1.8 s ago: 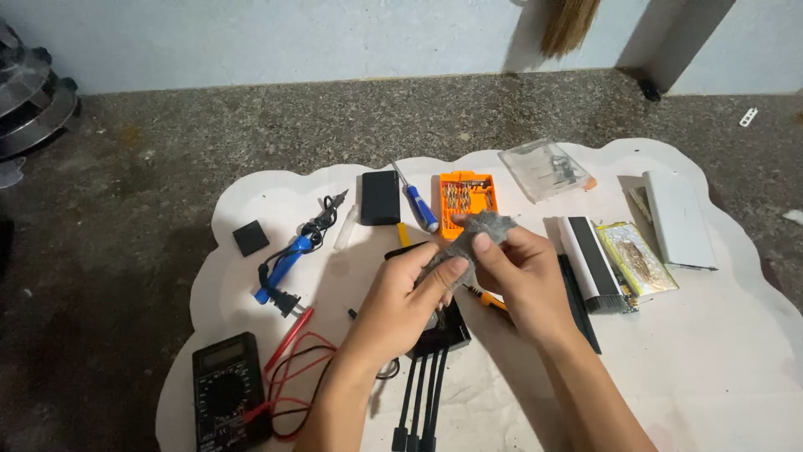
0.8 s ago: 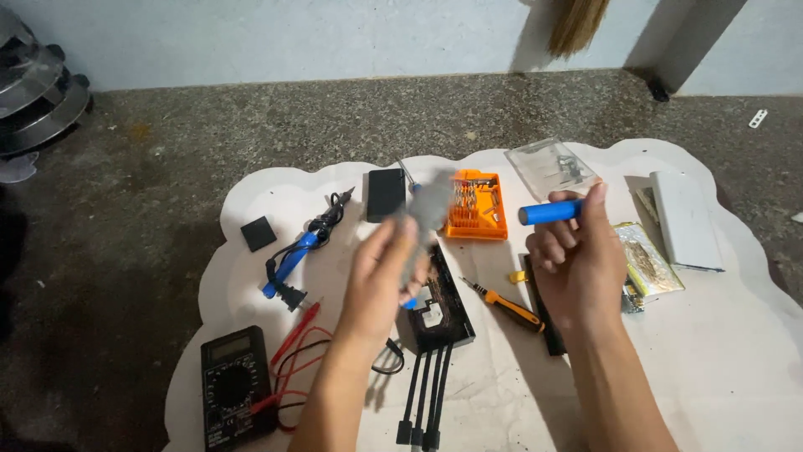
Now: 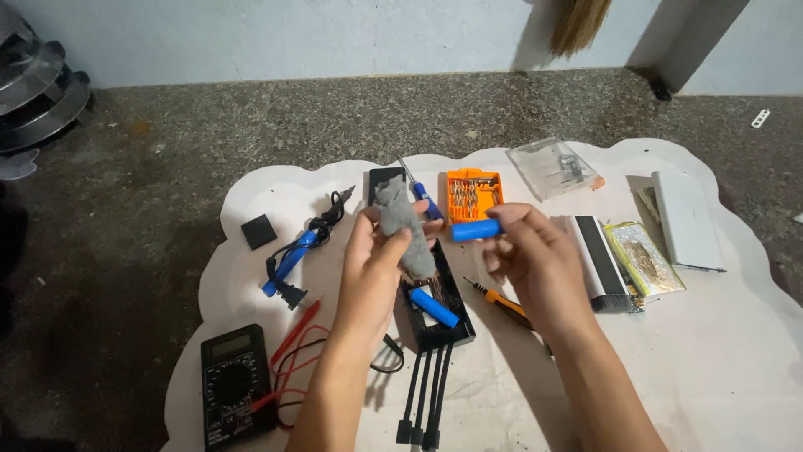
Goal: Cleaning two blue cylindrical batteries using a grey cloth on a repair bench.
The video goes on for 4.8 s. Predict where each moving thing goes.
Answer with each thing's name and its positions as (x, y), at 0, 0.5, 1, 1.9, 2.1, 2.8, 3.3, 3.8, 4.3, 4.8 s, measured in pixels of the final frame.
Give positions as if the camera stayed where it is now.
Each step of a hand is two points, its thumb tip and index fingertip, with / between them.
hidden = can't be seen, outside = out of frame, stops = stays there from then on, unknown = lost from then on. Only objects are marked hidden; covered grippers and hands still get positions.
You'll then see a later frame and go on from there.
grey cloth: (404, 229) (434, 245) (434, 250) (462, 251) (447, 254) (459, 236) (481, 240) (448, 237) (445, 243) (442, 251)
blue cylindrical battery: (478, 230) (448, 226) (424, 234) (429, 235) (427, 231) (425, 234) (415, 235) (422, 228) (422, 229) (432, 236)
left hand: (406, 232)/(400, 217) (432, 251)/(422, 213) (436, 224)/(449, 225) (433, 228)/(442, 207) (418, 223)/(435, 202) (447, 251)/(435, 208) (414, 230)/(425, 213) (430, 238)/(430, 220) (403, 217)/(423, 187) (427, 230)/(428, 198)
right hand: (506, 218)/(488, 217) (454, 251)/(461, 225) (442, 257)/(456, 210) (481, 244)/(486, 214) (433, 270)/(444, 222) (430, 302)/(470, 190) (500, 223)/(539, 201) (450, 256)/(454, 220) (447, 251)/(449, 232) (441, 252)/(446, 232)

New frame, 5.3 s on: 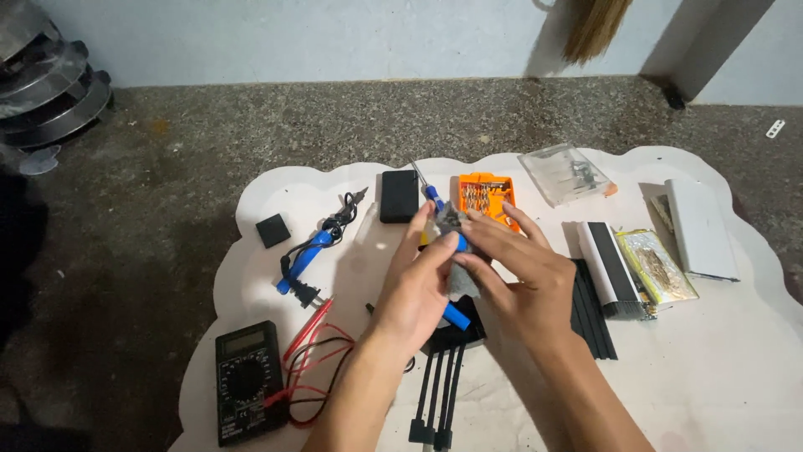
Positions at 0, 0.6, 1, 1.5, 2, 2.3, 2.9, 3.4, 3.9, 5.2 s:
left hand: (452, 240)/(426, 210) (439, 227)/(451, 229) (443, 223)/(461, 233) (457, 231)/(448, 219) (451, 230)/(437, 214) (450, 235)/(437, 217) (455, 229)/(457, 227) (444, 228)/(450, 232) (451, 232)/(452, 221) (467, 244)/(465, 222)
right hand: (455, 254)/(461, 231) (466, 263)/(464, 226) (470, 252)/(474, 228) (475, 246)/(473, 220) (469, 238)/(463, 212) (470, 243)/(463, 216) (463, 251)/(473, 226) (467, 244)/(471, 221) (463, 246)/(469, 223) (471, 263)/(470, 235)

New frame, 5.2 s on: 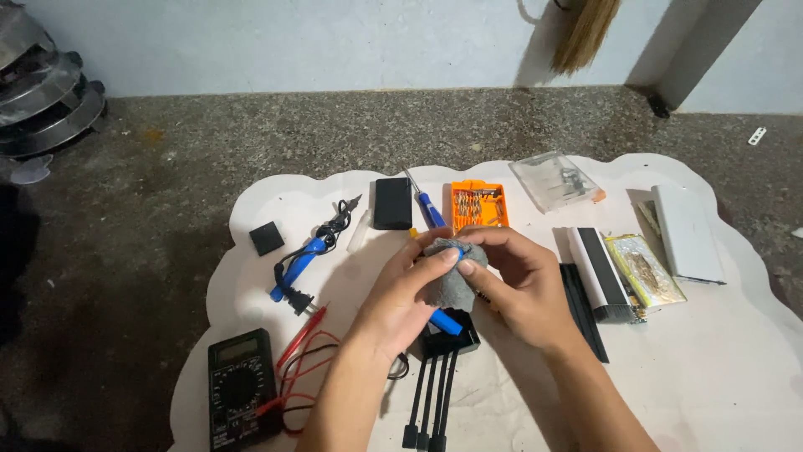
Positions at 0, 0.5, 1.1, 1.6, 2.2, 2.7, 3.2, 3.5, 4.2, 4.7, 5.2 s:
grey cloth: (454, 272) (456, 273) (452, 275) (451, 265) (450, 256) (450, 253) (443, 256) (445, 256) (454, 252) (451, 251) (495, 235)
blue cylindrical battery: (457, 254) (455, 253) (453, 254) (450, 253) (446, 250) (445, 245) (445, 249) (451, 250) (450, 248) (451, 251) (440, 242)
left hand: (458, 250)/(457, 229) (456, 250)/(456, 229) (447, 253)/(453, 230) (448, 251)/(461, 237) (443, 252)/(445, 222) (442, 244)/(433, 211) (452, 248)/(440, 208) (454, 255)/(429, 206) (455, 253)/(423, 196) (454, 259)/(426, 200) (425, 237)/(446, 225)
right hand: (463, 269)/(462, 242) (462, 267)/(463, 242) (466, 265)/(462, 241) (452, 270)/(457, 237) (455, 265)/(459, 244) (457, 258)/(462, 233) (445, 263)/(451, 236) (449, 264)/(454, 237) (454, 257)/(457, 226) (452, 262)/(455, 230) (506, 228)/(518, 200)

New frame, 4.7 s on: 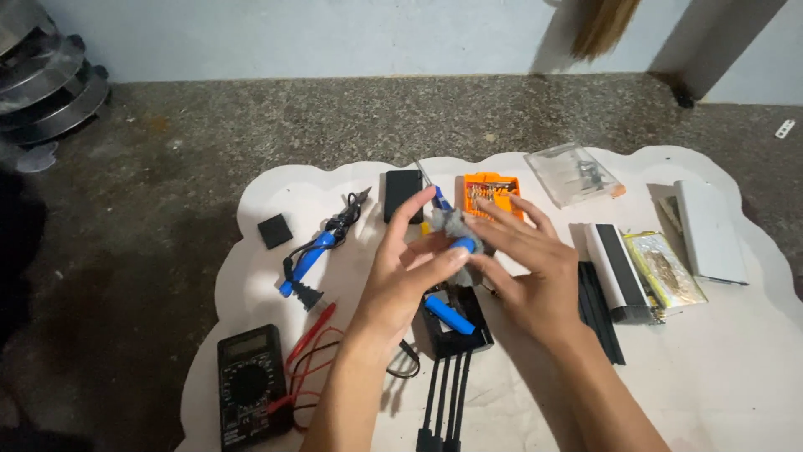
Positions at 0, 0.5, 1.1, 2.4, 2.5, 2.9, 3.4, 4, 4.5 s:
grey cloth: (460, 246) (505, 228) (455, 259) (480, 239) (494, 229) (498, 227) (474, 236) (448, 225) (450, 227)
blue cylindrical battery: (460, 246) (449, 237) hidden (455, 234) (440, 226) (440, 231) (446, 229) (443, 221) (440, 214)
left hand: (464, 256)/(434, 191) (434, 232)/(455, 219) (460, 242)/(447, 216) (432, 229)/(431, 203) (400, 218)/(431, 208) (399, 214)/(423, 210) (435, 226)/(428, 200) (454, 237)/(430, 196) (448, 235)/(441, 200)
right hand: (461, 256)/(465, 224) (517, 221)/(531, 192) (474, 247)/(470, 237) (500, 227)/(494, 220) (517, 217)/(510, 208) (524, 212)/(517, 201) (492, 230)/(493, 214) (466, 237)/(450, 199) (462, 247)/(458, 202)

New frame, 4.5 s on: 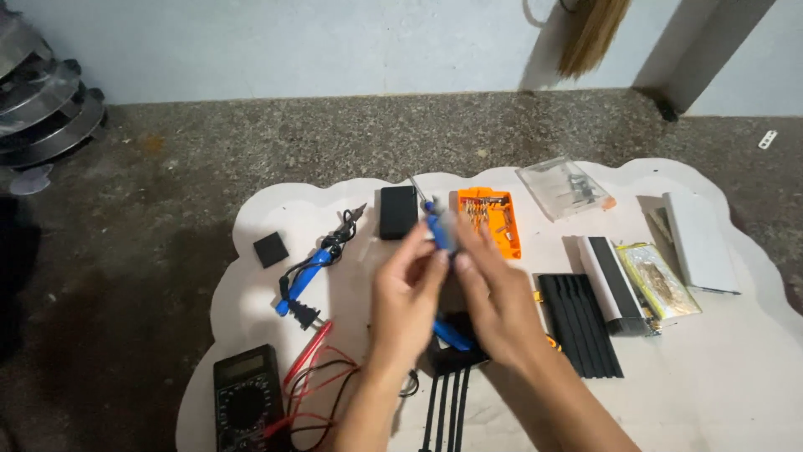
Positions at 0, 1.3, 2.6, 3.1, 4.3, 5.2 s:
grey cloth: (449, 246) (460, 237) (457, 246) (456, 250) (420, 252) (423, 275)
blue cylindrical battery: (439, 234) (455, 241) (458, 237) (445, 238) (403, 232) (412, 261)
left hand: (447, 254)/(441, 219) (462, 266)/(454, 229) (465, 261)/(450, 221) (450, 257)/(437, 218) (392, 232)/(405, 207) (403, 228)/(422, 201)
right hand: (461, 266)/(457, 221) (461, 267)/(463, 212) (465, 252)/(457, 201) (464, 267)/(454, 218) (444, 290)/(421, 244) (436, 282)/(414, 236)

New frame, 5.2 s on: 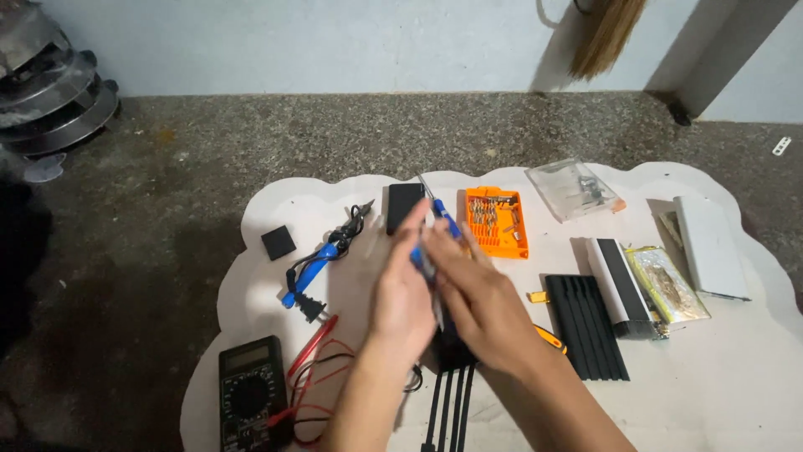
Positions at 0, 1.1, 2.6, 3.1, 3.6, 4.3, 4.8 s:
grey cloth: (430, 272) (477, 260) (483, 261) (475, 258) (476, 255) (500, 239) (469, 258)
blue cylindrical battery: (419, 259) (453, 241) (457, 247) (458, 243) (460, 248) (449, 239) (456, 254)
left hand: (412, 225)/(430, 199) (447, 228)/(446, 223) (467, 245)/(456, 231) (452, 243)/(451, 235) (451, 243)/(454, 238) (436, 236)/(441, 229) (444, 244)/(453, 242)
right hand: (443, 280)/(423, 234) (469, 254)/(475, 232) (473, 261)/(477, 219) (483, 257)/(479, 211) (485, 253)/(475, 204) (510, 239)/(509, 199) (488, 260)/(468, 217)

